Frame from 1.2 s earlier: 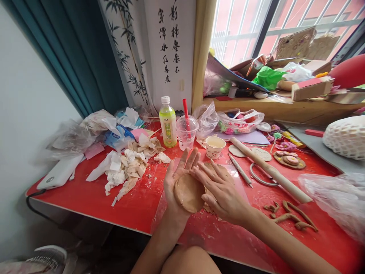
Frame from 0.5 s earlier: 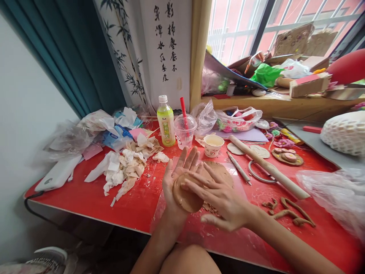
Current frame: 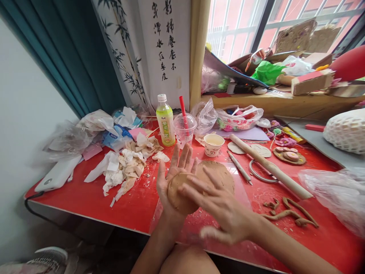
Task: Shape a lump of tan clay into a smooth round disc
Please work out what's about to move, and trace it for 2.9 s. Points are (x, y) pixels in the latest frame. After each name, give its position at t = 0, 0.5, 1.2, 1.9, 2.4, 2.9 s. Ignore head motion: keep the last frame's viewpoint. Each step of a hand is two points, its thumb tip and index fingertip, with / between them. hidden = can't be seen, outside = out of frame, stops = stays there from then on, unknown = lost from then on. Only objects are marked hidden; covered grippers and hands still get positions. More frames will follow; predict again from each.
round tan clay disc: (184, 193) (183, 190) (185, 191) (198, 188) (195, 191) (187, 188)
left hand: (164, 161)/(178, 145) (159, 161)/(173, 144) (163, 161)/(177, 145) (175, 161)/(185, 151) (185, 163)/(199, 157) (169, 162)/(179, 151)
right hand: (199, 238)/(185, 185) (202, 232)/(186, 191) (231, 166)/(216, 150) (205, 180)/(209, 193) (203, 163)/(199, 150) (216, 141)/(210, 137)

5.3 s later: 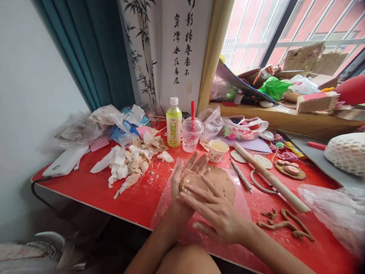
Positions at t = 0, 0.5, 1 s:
right hand: (195, 218)/(183, 189) (195, 212)/(185, 185) (204, 234)/(187, 205)

